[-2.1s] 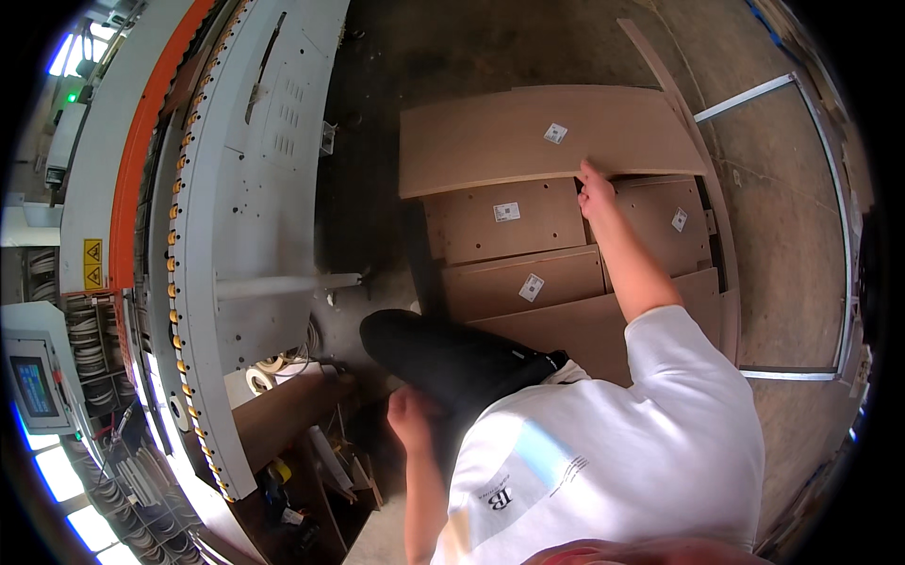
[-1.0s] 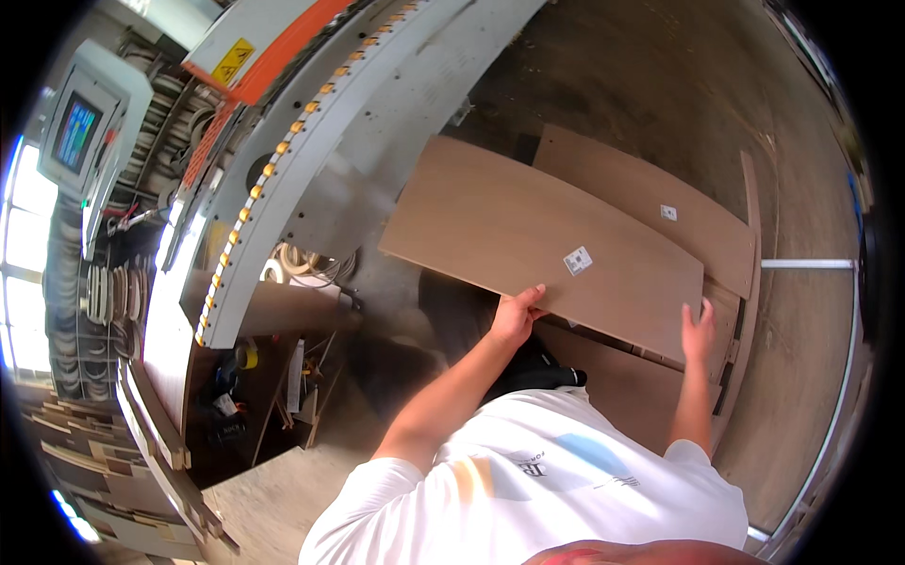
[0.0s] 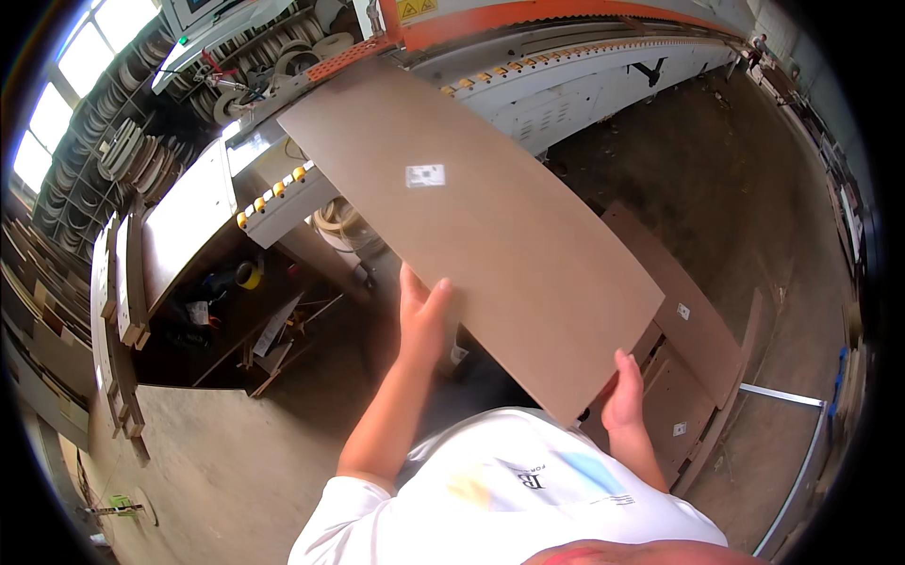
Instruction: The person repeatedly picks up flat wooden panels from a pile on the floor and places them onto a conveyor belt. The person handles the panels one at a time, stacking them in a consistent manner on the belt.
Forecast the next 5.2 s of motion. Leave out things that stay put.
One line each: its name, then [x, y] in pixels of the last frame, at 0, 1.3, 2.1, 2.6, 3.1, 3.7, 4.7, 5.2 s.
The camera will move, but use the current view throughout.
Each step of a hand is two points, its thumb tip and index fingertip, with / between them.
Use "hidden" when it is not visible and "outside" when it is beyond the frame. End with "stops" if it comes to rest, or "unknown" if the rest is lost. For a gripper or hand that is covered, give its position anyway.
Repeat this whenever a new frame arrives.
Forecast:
large wide wooden panel: [474, 226] [525, 178] [731, 96] stops
long wooden panel with corner holes: [682, 297] [682, 297] [682, 297] [674, 297] [675, 289] [679, 295] [575, 282] [514, 239]
left hand: [444, 280]/[423, 246] [495, 239]/[449, 209] [533, 338]/[540, 330] [536, 334]/[541, 328] [540, 333]/[543, 328] [553, 335]/[553, 330] [531, 335]/[538, 317] [413, 232]/[429, 216]
right hand: [620, 353]/[610, 338] [633, 307]/[621, 296] [662, 332]/[655, 332] [670, 343]/[665, 343] [669, 333]/[665, 337] [673, 335]/[666, 344] [698, 434]/[690, 407] [668, 393]/[662, 374]

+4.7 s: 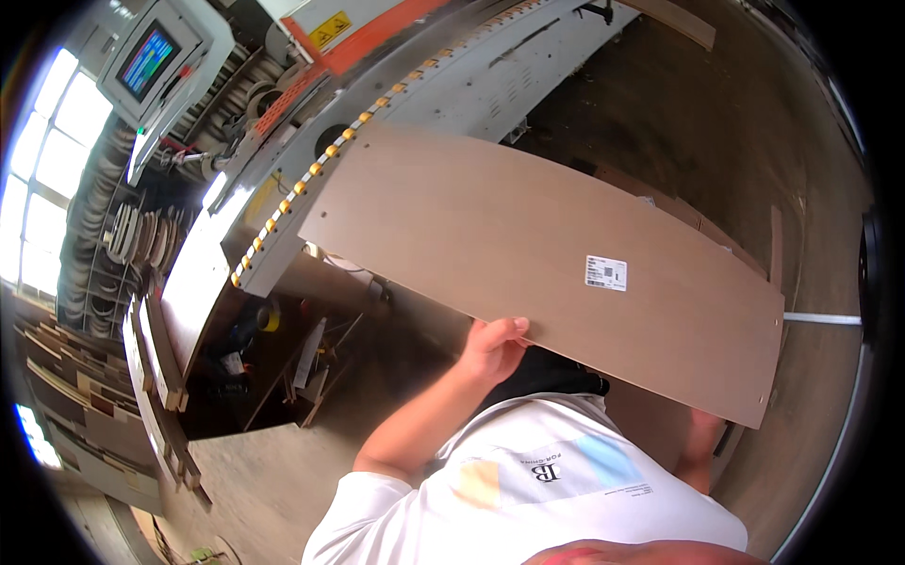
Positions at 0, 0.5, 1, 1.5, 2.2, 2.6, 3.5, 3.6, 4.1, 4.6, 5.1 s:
long wooden panel with corner holes: [552, 261] [480, 231] [427, 275] [452, 242] [525, 193] [623, 76] stops
square wooden panel with holes: [712, 364] [712, 364] [712, 364] [712, 364] [712, 364] [712, 364] [713, 327] [709, 331] [706, 321] [682, 286] [660, 267]
left hand: [514, 327]/[519, 306] [384, 250]/[397, 229] [371, 287]/[340, 266] [386, 265]/[356, 246] [423, 201]/[385, 184] [499, 249]/[489, 229] [519, 297]/[518, 286] stops
right hand: [735, 387]/[722, 359] [690, 352]/[682, 331] [561, 439]/[555, 412] [578, 417]/[575, 393] [611, 342]/[606, 329] [656, 329]/[674, 319] [694, 314]/[710, 309] [709, 342]/[728, 348] [684, 368]/[693, 382] [691, 337]/[706, 339] [667, 328]/[693, 329]

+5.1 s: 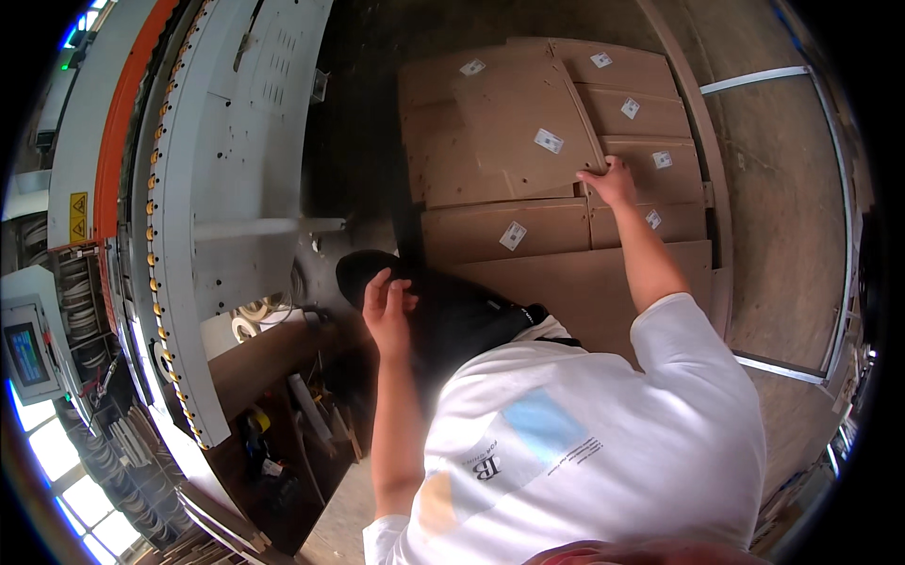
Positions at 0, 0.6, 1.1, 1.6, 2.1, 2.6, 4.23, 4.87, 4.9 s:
square wooden panel with holes: [529, 124] [515, 123] [518, 121] [479, 126] [277, 271] [162, 349] [136, 147] stops
small rectangular wooden panel with holes: [460, 172] [460, 172] [460, 172] [460, 172] [460, 172] [460, 172] [460, 172] [479, 156] [475, 157]
left hand: [393, 282]/[390, 270] [392, 285]/[389, 272] [392, 293]/[388, 279] [401, 279]/[400, 263] [326, 356]/[319, 334] [209, 377]/[208, 369] [214, 250]/[193, 234] [421, 297]/[418, 281] [421, 296]/[418, 281]
right hand: [581, 176]/[611, 157] [562, 177]/[576, 181] [564, 165]/[574, 171] [542, 177]/[540, 167] [429, 252]/[417, 254] [405, 350]/[406, 344] [441, 231]/[448, 213] [517, 177]/[550, 149] [512, 177]/[544, 148]

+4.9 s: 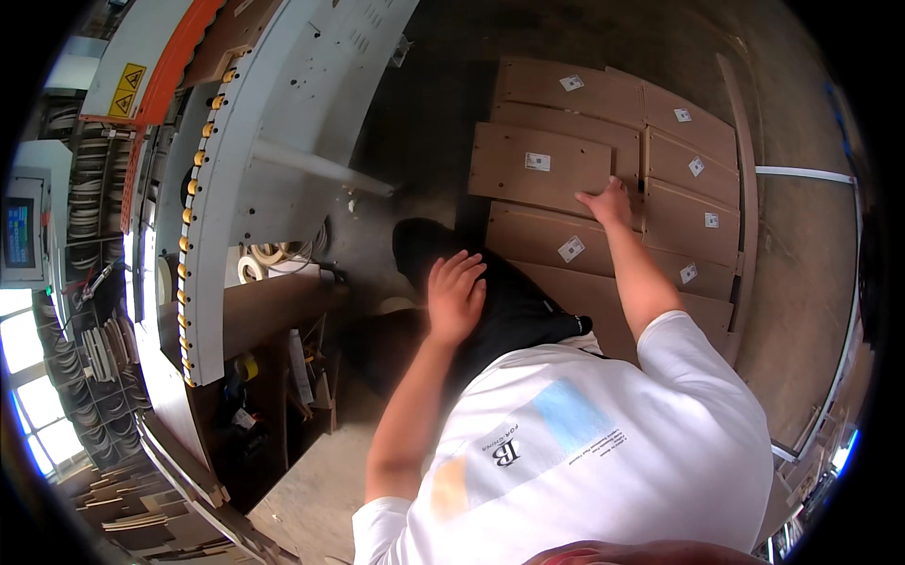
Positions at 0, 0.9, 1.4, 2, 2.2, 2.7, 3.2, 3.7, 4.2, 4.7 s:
small rectangular wooden panel with holes: [540, 167] [516, 164] [447, 199] [222, 274] [167, 257] [148, 234] [165, 166] hidden hidden hidden
left hand: [480, 281]/[482, 265] [481, 281]/[481, 266] [388, 263]/[388, 234] [203, 344]/[193, 314] [173, 334]/[154, 313] [174, 284]/[152, 274] [175, 222]/[159, 206] [202, 194]/[190, 177] [202, 197]/[186, 178] [208, 201]/[187, 180]
right hand: [579, 195]/[614, 178] [562, 186]/[564, 186] [561, 217]/[552, 206] [450, 285]/[441, 295] [454, 342]/[451, 331] [446, 325]/[445, 315] [438, 323]/[439, 315] [431, 308]/[431, 303] [624, 195]/[642, 169] [663, 213]/[670, 178]

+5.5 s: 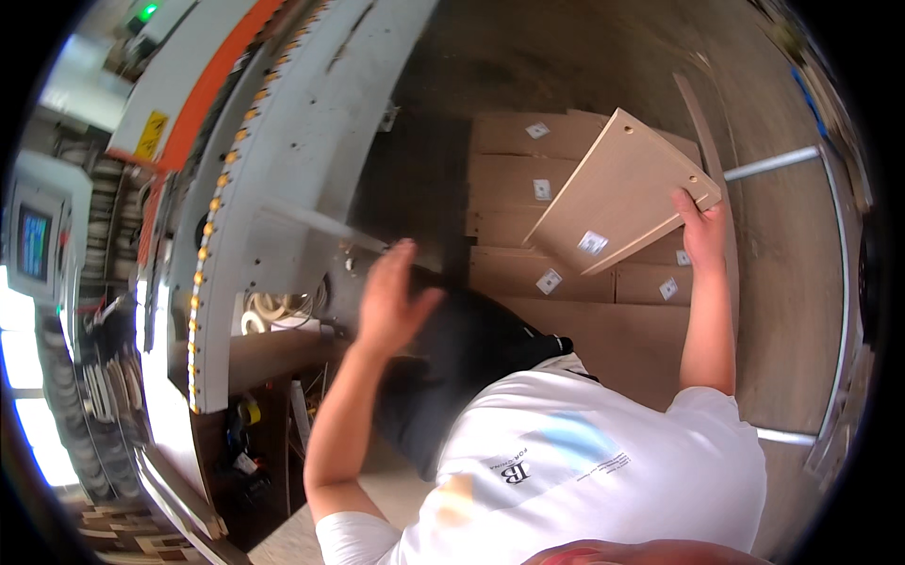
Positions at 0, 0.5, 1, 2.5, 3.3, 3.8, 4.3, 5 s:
short grooved wooden panel: [619, 195] [428, 277] [224, 315] [221, 172] [253, 95] hidden hidden hidden
narrow grooved wooden panel: [543, 277] [543, 277] [543, 277] [543, 277] [538, 266] [529, 255] [516, 250] [453, 175]
left hand: [431, 292]/[411, 245] [439, 379]/[438, 366] [274, 357]/[283, 347] [223, 206]/[206, 204] [441, 314]/[439, 303] [438, 309]/[438, 299] [438, 311]/[438, 302] [493, 297]/[472, 281]
right hand: [677, 191]/[675, 176] [474, 144]/[456, 156] [443, 336]/[442, 330] [437, 341]/[438, 336] [545, 247]/[553, 242] [542, 289]/[546, 234] [530, 285]/[529, 239] [456, 248]/[479, 184]

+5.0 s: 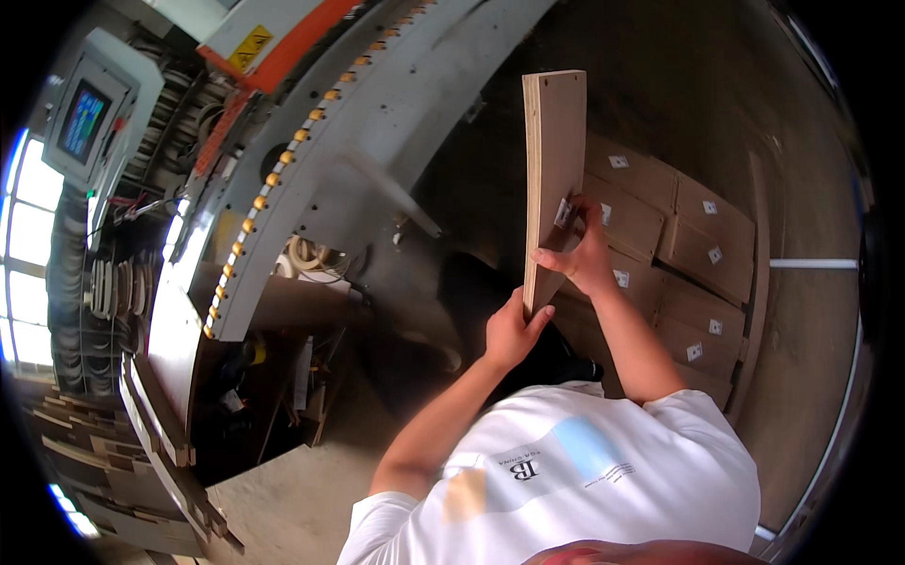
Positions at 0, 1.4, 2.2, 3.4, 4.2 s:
narrow grooved wooden panel: [554, 184] [255, 175] [363, 81] hidden outside
narrow grooved wooden panel: [633, 287] [633, 287] [633, 287] [603, 269] [448, 236]
left hand: [549, 309]/[532, 289] [280, 209]/[258, 210] [343, 120]/[308, 129] [502, 316]/[498, 301] [435, 343]/[437, 320]
right hand: [537, 253]/[572, 200] [479, 339]/[482, 326] [491, 316]/[493, 302] [598, 279]/[615, 266] [520, 236]/[496, 238]

